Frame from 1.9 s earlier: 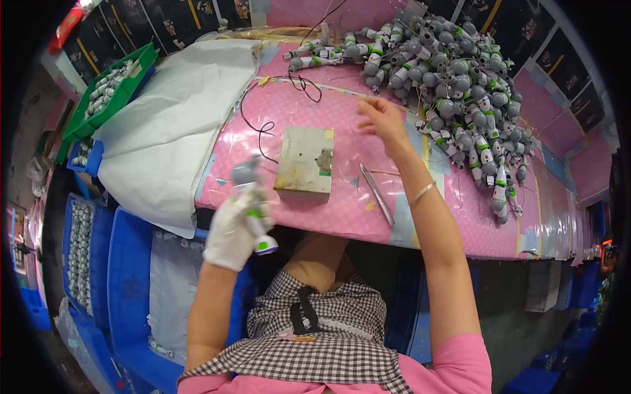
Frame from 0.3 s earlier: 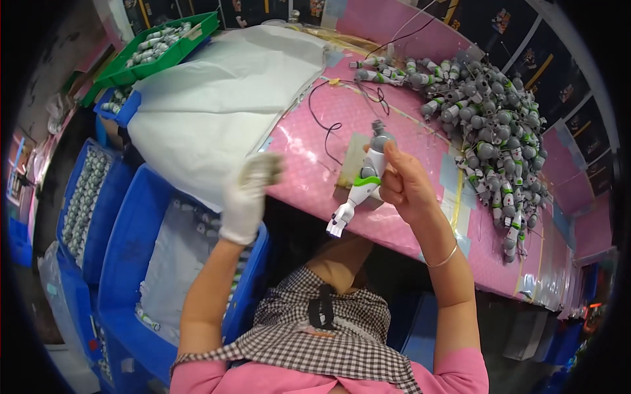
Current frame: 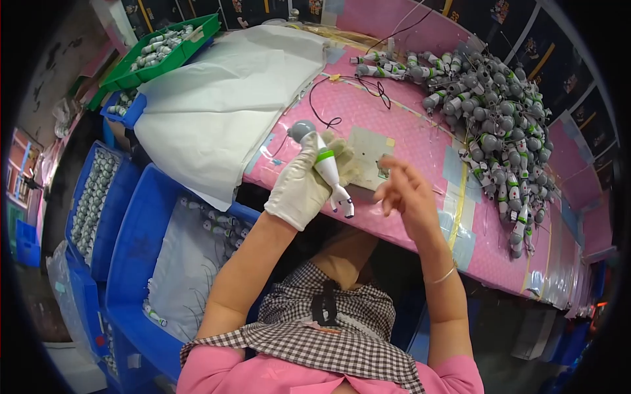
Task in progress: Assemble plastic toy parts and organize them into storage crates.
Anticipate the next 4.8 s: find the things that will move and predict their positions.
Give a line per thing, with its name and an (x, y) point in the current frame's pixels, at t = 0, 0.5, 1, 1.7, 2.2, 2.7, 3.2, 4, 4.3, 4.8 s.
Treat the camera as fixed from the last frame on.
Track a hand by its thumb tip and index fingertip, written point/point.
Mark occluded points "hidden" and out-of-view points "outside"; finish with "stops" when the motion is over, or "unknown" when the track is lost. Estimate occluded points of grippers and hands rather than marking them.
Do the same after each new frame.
white, green and grey toy arm: (324, 162) (330, 171) (333, 191) (340, 204) (345, 196) (352, 198) (352, 198) (350, 197) stops
thin wooden stick: (430, 187) (430, 187) (430, 187) (430, 187) (425, 186) (364, 195) (363, 196) (360, 186) (362, 186) (357, 187)
left hand: (306, 137)/(330, 137) (306, 148)/(335, 143) (308, 158)/(345, 162) (322, 173)/(355, 178) (325, 177)/(353, 190) (335, 183)/(354, 191) (335, 182)/(353, 188) (333, 180)/(354, 191) (332, 181)/(354, 192) (328, 181)/(350, 190)
right hand: (392, 171)/(379, 161) (352, 225)/(352, 199) (394, 191)/(380, 193) (436, 171)/(426, 166) (435, 187)/(441, 183) (369, 203)/(368, 193) (371, 204)/(370, 196) (372, 194)/(370, 186) (372, 193)/(371, 184) (369, 196)/(366, 187)

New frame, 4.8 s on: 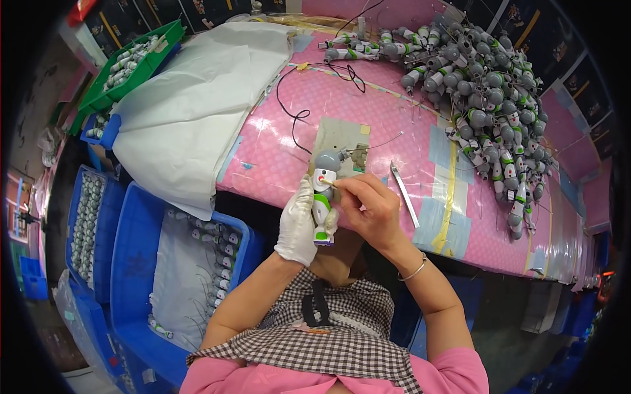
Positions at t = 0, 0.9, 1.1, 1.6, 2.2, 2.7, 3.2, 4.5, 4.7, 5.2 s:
white, green and grey toy arm: (322, 197) (320, 196) (329, 194) (323, 213) (330, 212) (332, 195) (269, 204) hidden hidden hidden
white, green and grey toy arm: hidden hidden hidden hidden hidden hidden hidden (378, 163) (336, 172) (289, 170)
thin wooden stick: (331, 183) (339, 157) (348, 177) (387, 178) (421, 179) stops
left hand: (301, 180)/(326, 186) (300, 178)/(329, 186) (308, 175)/(336, 190) (309, 173)/(336, 198) (340, 198)/(342, 202) (336, 172)/(343, 178) (269, 189)/(270, 184) (190, 242)/(184, 243) (208, 207)/(204, 203) (259, 152)/(276, 142)
right hand: (346, 191)/(341, 182) (353, 172)/(350, 161) (365, 182)/(362, 174) (401, 180)/(399, 174) (373, 164)/(369, 170) (367, 160)/(369, 171) (407, 145)/(403, 145) (369, 175)/(367, 132) (338, 191)/(338, 151) (351, 203)/(329, 189)

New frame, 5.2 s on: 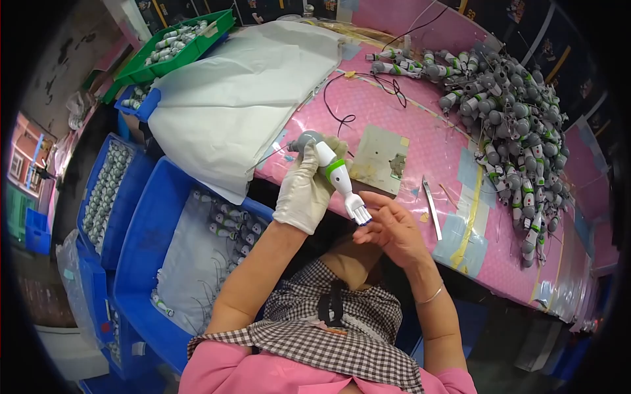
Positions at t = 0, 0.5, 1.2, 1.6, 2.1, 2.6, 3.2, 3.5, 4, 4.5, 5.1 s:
white, green and grey toy arm: (332, 167) (343, 183) (360, 227) (371, 236) (368, 205) (368, 202) (371, 199) (240, 208) (216, 238) hidden hidden
white, green and grey toy arm: hidden hidden hidden hidden hidden hidden hidden hidden (533, 124) (423, 174) (362, 184)
left hand: (308, 146)/(323, 140) (315, 153)/(350, 146) (344, 186)/(380, 198) (374, 207)/(387, 213) (379, 190)/(380, 190) (381, 193)/(381, 191) (383, 188)/(383, 189) (242, 185)/(237, 186) (210, 228)/(210, 232) (208, 245)/(206, 237) (354, 153)/(360, 143)
right hand: (386, 207)/(365, 192) (356, 233)/(357, 214) (437, 171)/(428, 165) (412, 177)/(407, 176) (420, 165)/(414, 172) (406, 175)/(408, 175) (403, 173)/(405, 179) (516, 140)/(520, 128) (523, 122)/(533, 111) (412, 187)/(419, 150) (380, 189)/(368, 176)

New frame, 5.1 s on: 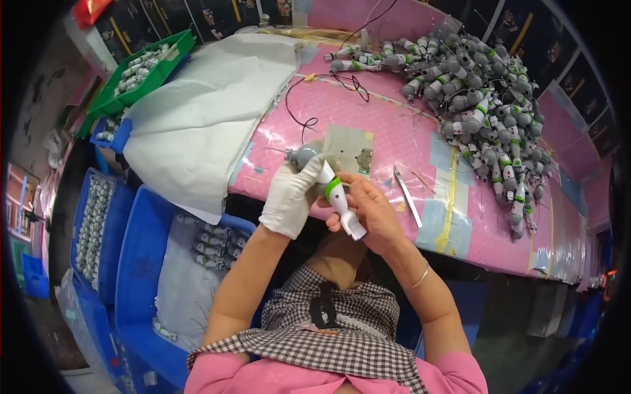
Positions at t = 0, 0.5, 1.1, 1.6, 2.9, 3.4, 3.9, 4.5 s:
white, green and grey toy arm: (331, 185) (330, 171) (316, 172) (321, 177) (322, 180) (322, 179) (305, 171) (318, 182)
thin wooden stick: (423, 182) (423, 182) (412, 167) (340, 175) (336, 174) (341, 178) (402, 163) (418, 184)
left hand: (317, 157)/(324, 146) (303, 155)/(322, 147) (305, 172)/(292, 165) (315, 178)/(299, 174) (323, 192)/(300, 180) (320, 188)/(301, 178) (292, 173)/(278, 148) (292, 153)/(325, 154)
right hand: (349, 188)/(337, 176) (379, 215)/(356, 184) (418, 173)/(420, 172) (340, 186)/(341, 180) (340, 185)/(340, 184) (344, 187)/(344, 183) (403, 170)/(401, 164) (339, 245)/(341, 212)

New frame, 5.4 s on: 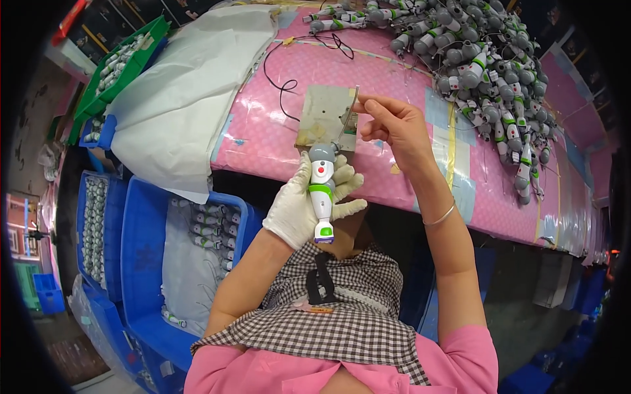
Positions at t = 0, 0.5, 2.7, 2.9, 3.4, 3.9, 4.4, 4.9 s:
white, green and grey toy arm: (321, 189) (335, 213) hidden hidden hidden hidden hidden hidden
white, green and grey toy arm: (478, 64) (478, 64) (478, 64) (478, 64) (485, 63) (316, 138) (298, 135) (304, 168)
left hand: (300, 156)/(341, 160) (318, 175)/(359, 186) (200, 247)/(208, 243) (196, 250)/(200, 258) (177, 197)/(170, 192) (303, 110)/(315, 105) (270, 126)/(293, 110) (275, 139)/(311, 131)
right hand: (372, 102)/(359, 99) (374, 120)/(361, 118) (451, 135)/(449, 129) (460, 109)/(463, 98) (466, 78)/(471, 56) (376, 109)/(358, 105) (352, 186)/(329, 151) (351, 167)/(345, 154)

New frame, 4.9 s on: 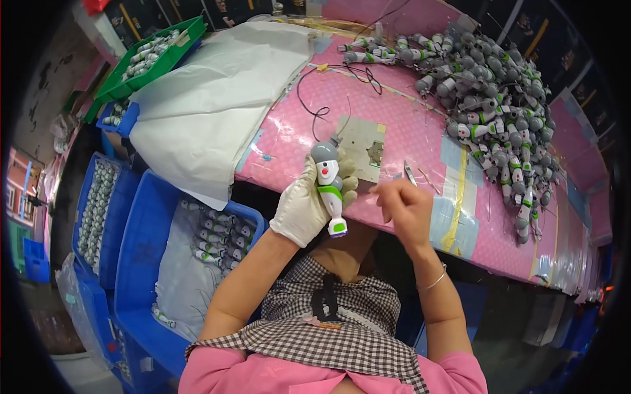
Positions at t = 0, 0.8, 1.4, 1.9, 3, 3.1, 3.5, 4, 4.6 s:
white, green and grey toy arm: (329, 189) (346, 213) (345, 195) (350, 192) hidden hidden hidden hidden hidden
left hand: (304, 158)/(338, 156) (362, 201)/(363, 202) (355, 174)/(364, 179) (360, 172)/(368, 177) (202, 266)/(200, 273) (204, 262)/(200, 267) (235, 348)/(226, 349) (242, 349)/(232, 347) (233, 324)/(228, 314)
right hand: (372, 194)/(368, 181) (387, 161)/(384, 160) (386, 163)/(387, 165) (388, 159)/(392, 165) (230, 237)/(234, 232) (237, 233)/(245, 229) (238, 232)/(256, 229) (243, 231)/(260, 227) (207, 383)/(213, 387)

